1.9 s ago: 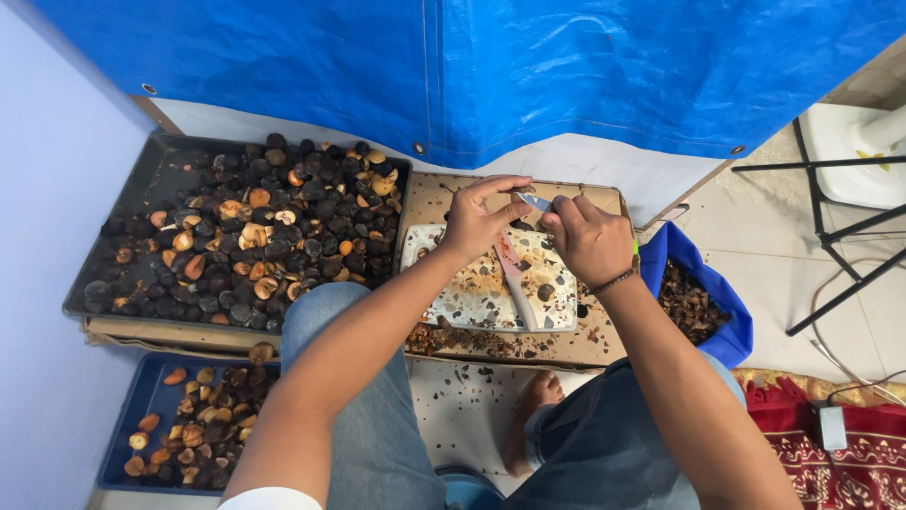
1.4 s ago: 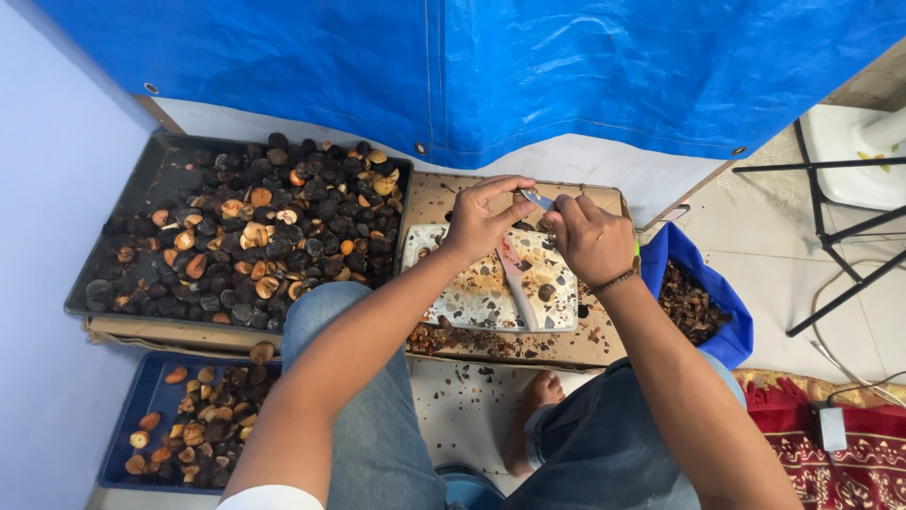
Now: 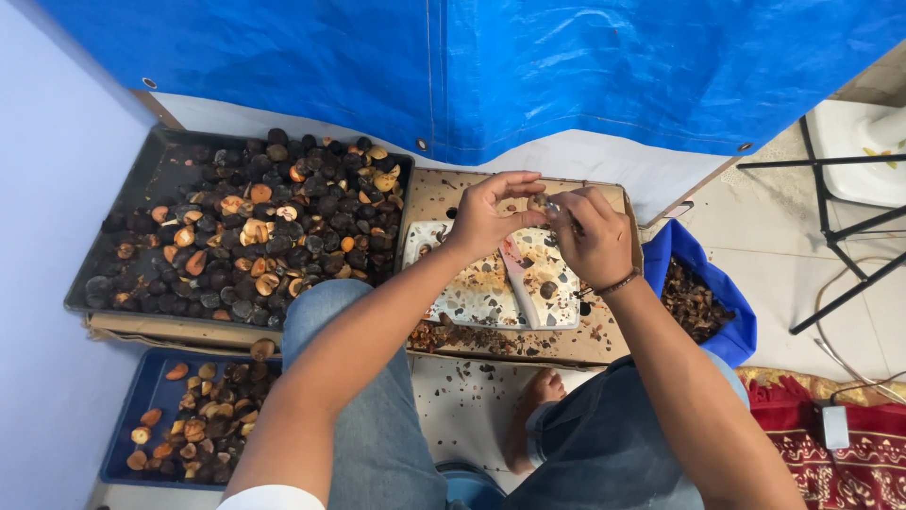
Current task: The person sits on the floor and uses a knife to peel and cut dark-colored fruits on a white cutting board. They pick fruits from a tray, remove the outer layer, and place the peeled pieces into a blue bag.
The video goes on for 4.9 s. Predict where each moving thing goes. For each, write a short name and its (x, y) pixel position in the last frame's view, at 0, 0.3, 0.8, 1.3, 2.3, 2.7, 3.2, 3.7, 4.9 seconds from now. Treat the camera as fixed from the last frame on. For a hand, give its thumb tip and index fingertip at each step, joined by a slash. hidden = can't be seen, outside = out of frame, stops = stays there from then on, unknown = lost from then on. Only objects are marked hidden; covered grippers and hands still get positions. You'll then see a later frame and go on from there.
small knife with green handle: (553, 208) (550, 214) (573, 191) (558, 209) (546, 211) (547, 208) stops
small round brown fruit: (539, 204) (538, 207) (542, 202) (542, 207) (531, 194) stops
right hand: (552, 209)/(551, 198) (558, 208)/(555, 203) (579, 195)/(574, 194) (560, 208)/(554, 200) (557, 215)/(548, 187) (551, 215)/(553, 182) (554, 212)/(558, 176) (552, 215)/(552, 182) (552, 212)/(560, 176)

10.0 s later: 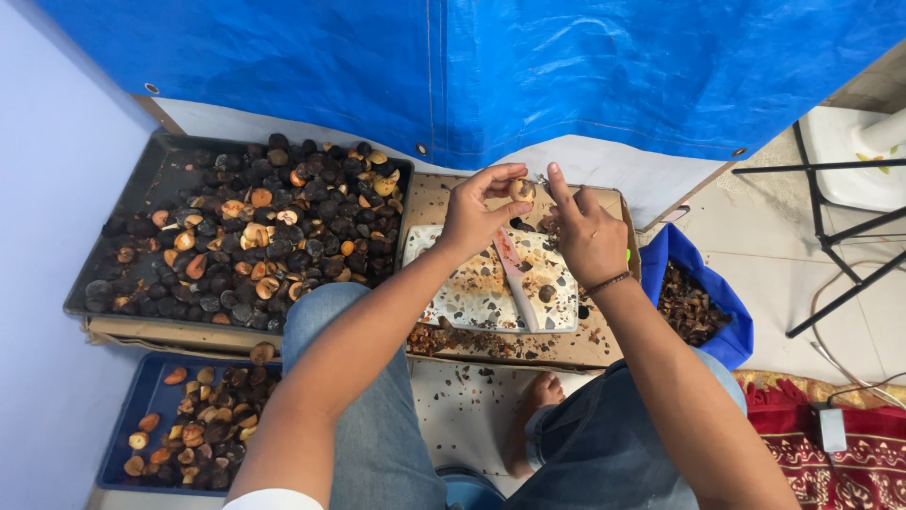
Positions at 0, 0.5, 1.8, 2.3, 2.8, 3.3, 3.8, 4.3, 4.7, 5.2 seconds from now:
small knife with green handle: (551, 191) (550, 193) (539, 210) (542, 206) (540, 209) (540, 208) (542, 208) (549, 201) (542, 213) (578, 202)
left hand: (538, 208)/(525, 166) (537, 208)/(523, 166) (536, 216)/(525, 183) (535, 215)/(525, 184) (535, 213)/(524, 181) (537, 215)/(523, 182) (533, 212)/(523, 181) (540, 209)/(527, 178) (537, 213)/(527, 177) (540, 212)/(538, 186)
right hand: (555, 207)/(548, 167) (556, 206)/(553, 168) (546, 218)/(552, 201) (546, 215)/(556, 197) (546, 217)/(555, 202) (547, 217)/(554, 204) (546, 216)/(556, 203) (553, 212)/(563, 199) (533, 229)/(551, 206) (541, 216)/(547, 195)

